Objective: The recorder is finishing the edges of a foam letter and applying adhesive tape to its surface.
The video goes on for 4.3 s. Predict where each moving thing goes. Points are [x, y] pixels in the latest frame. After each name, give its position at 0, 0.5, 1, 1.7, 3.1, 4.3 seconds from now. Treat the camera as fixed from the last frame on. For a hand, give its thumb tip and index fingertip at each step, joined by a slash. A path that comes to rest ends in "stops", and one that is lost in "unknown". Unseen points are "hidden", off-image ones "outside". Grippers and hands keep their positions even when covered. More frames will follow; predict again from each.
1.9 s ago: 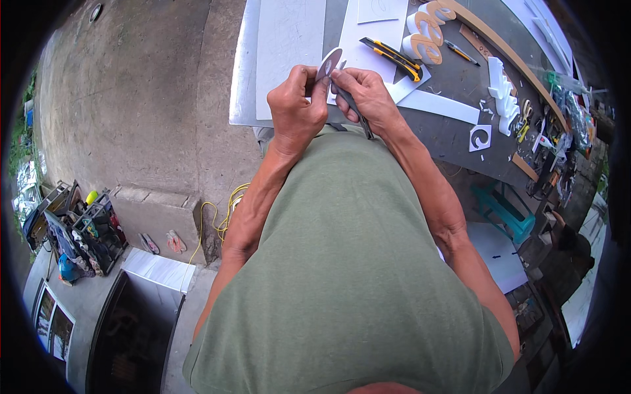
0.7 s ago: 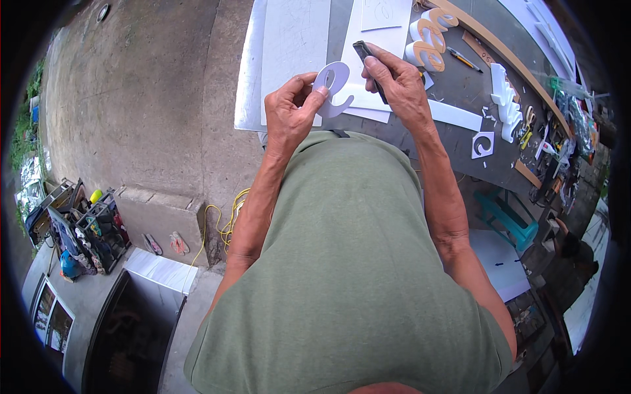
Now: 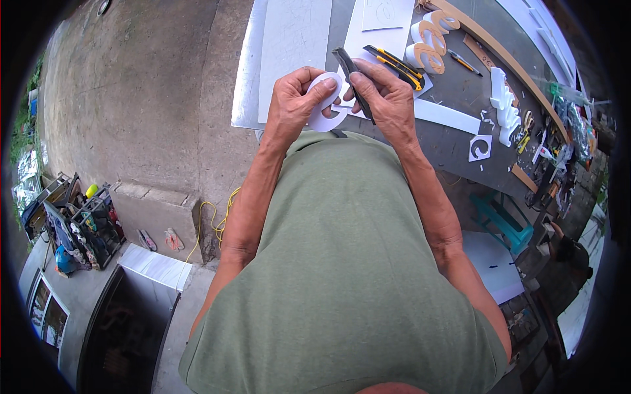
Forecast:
flat white foam letter e: [326, 100] [325, 102] [324, 103] [325, 84] [326, 93] [316, 83]
dark gray sanding stick: [354, 83] [340, 74] [346, 81] [361, 86] [350, 74] [344, 64]
left hand: [334, 83]/[335, 84] [336, 89]/[335, 90] [337, 93]/[336, 90] [348, 82]/[329, 74] [336, 81]/[335, 82] [321, 69]/[321, 66]
right hand: [353, 78]/[347, 63] [348, 85]/[339, 66] [349, 96]/[344, 76] [366, 86]/[363, 69] [355, 90]/[346, 68] [354, 85]/[346, 51]

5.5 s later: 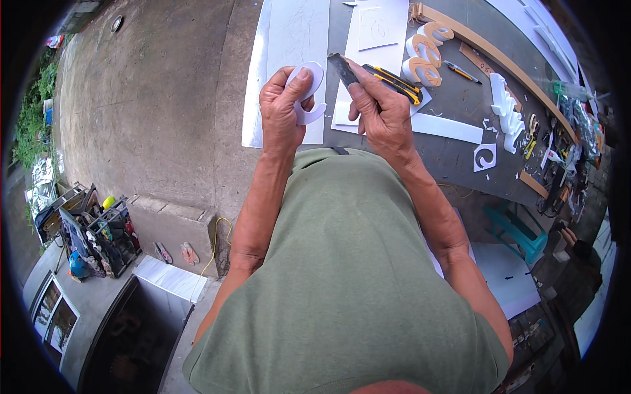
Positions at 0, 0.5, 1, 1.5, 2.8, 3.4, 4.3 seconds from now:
dark gray sanding stick: [346, 76] [365, 96] [372, 104] [368, 103] [373, 141] stops
thick white letter e with brown paper face: [423, 49] [423, 49] [423, 49] [423, 49] [423, 49] [421, 46] [324, 108]
left hand: [303, 71]/[309, 74] [308, 70]/[311, 73] [294, 71]/[309, 69] [281, 80]/[303, 75] [321, 108]/[321, 96] [327, 111]/[321, 91] [305, 94]/[327, 96]
right hand: [349, 90]/[343, 62] [368, 98]/[360, 79] [379, 96]/[369, 79] [373, 110]/[372, 101] [448, 86]/[451, 80] [417, 48]/[434, 47] [337, 105]/[315, 86]

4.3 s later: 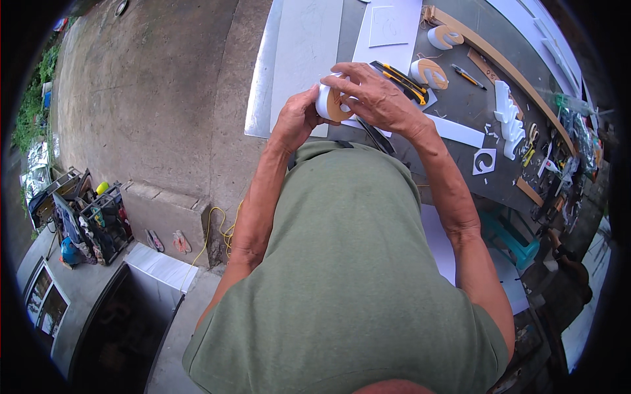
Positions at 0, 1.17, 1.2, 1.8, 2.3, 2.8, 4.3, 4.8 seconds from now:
thick white letter e with brown paper face: [334, 101] [353, 114] [353, 114] [333, 89] [344, 97] [344, 97] [349, 101] [355, 107]
left hand: [315, 86]/[335, 90] [343, 105]/[346, 99] [346, 106]/[347, 98] [318, 89]/[327, 74] [338, 102]/[337, 76] [337, 103]/[332, 74] [348, 113]/[330, 72] [353, 122]/[340, 78]
right hand: [346, 100]/[327, 78] [358, 119]/[356, 86] [358, 119]/[355, 86] [364, 117]/[357, 96] [367, 121]/[363, 98] [358, 129]/[362, 98] [381, 111]/[377, 82] [373, 109]/[370, 80]

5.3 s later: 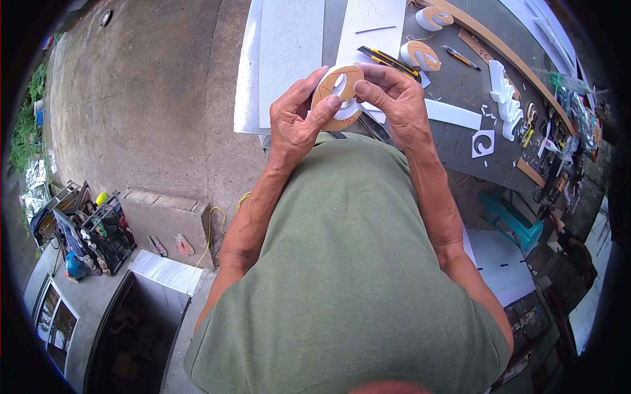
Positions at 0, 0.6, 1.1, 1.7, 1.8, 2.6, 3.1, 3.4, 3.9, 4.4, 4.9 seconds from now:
thick white letter e with brown paper face: [338, 97] [329, 94] [326, 94] [324, 83] [326, 85] [337, 73] [336, 71] [334, 70] [334, 78] [337, 89] [338, 86]
left hand: [336, 100]/[327, 70] [319, 93]/[324, 76] [321, 95]/[322, 74] [304, 78]/[318, 75] [306, 77]/[319, 77] [329, 67]/[336, 69] [327, 65]/[335, 66] [324, 66]/[334, 67] [317, 79]/[331, 66] [329, 93]/[328, 65] [338, 93]/[326, 57]
right hand: [359, 88]/[354, 69] [369, 78]/[350, 79] [369, 89]/[352, 90] [350, 112]/[342, 93] [348, 111]/[343, 91] [334, 113]/[351, 74] [333, 106]/[348, 72] [336, 106]/[353, 67] [361, 100]/[351, 86] [364, 111]/[355, 95] [359, 120]/[359, 87]

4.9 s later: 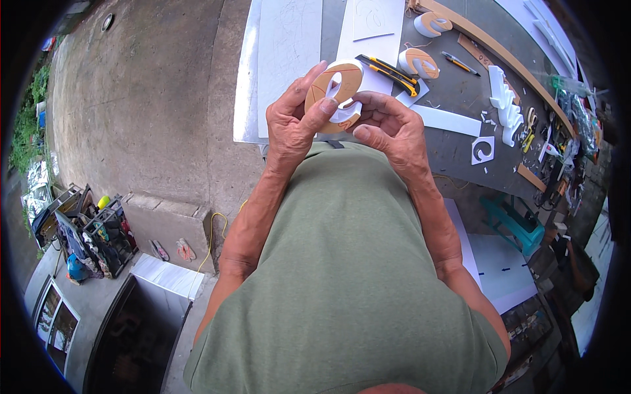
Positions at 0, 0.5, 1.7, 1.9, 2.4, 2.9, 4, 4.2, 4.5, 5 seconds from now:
thick white letter e with brown paper face: [334, 96] [336, 95] [334, 93] [347, 90] [350, 91] [344, 91] [336, 99] [335, 102] [329, 106] [312, 102]
left hand: [334, 103]/[323, 66] [335, 100]/[325, 66] [334, 95]/[314, 66] [353, 97]/[306, 57] [355, 110]/[324, 60] [335, 92]/[327, 76] [324, 104]/[320, 81] [323, 108]/[319, 81] [319, 112]/[314, 85] [302, 103]/[302, 87]
right hand: [355, 130]/[356, 96] [356, 122]/[354, 97] [357, 110]/[351, 95] [370, 109]/[356, 92] [376, 115]/[364, 88] [369, 99]/[355, 100] [358, 111]/[352, 100] [356, 114]/[351, 100] [349, 117]/[345, 102] [330, 112]/[330, 97]

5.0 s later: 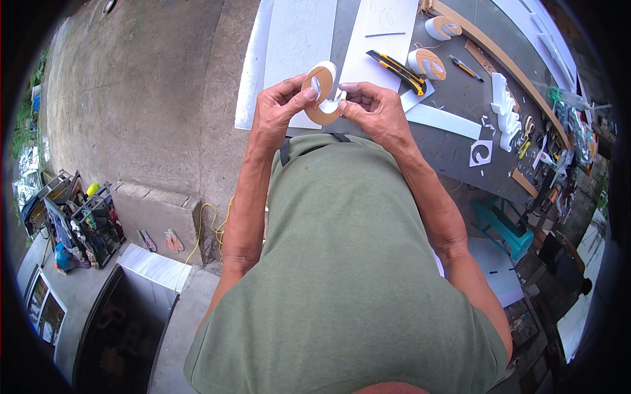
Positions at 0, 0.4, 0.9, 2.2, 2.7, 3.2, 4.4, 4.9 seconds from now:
thick white letter e with brown paper face: [322, 93] [304, 90] [301, 85] [306, 88] [312, 86] [317, 89] [309, 94] [303, 95]
left hand: [313, 92]/[312, 76] [293, 87]/[297, 77] [293, 84]/[291, 72] [294, 88]/[281, 77] [304, 93]/[292, 83] [310, 97]/[298, 87] [301, 101]/[290, 88] [297, 104]/[287, 89]
right hand: [340, 104]/[340, 89] [321, 95]/[322, 86] [313, 80]/[316, 70] [305, 76]/[314, 73] [314, 70]/[323, 72] [317, 71]/[329, 73] [323, 113]/[326, 92] [319, 118]/[323, 95]

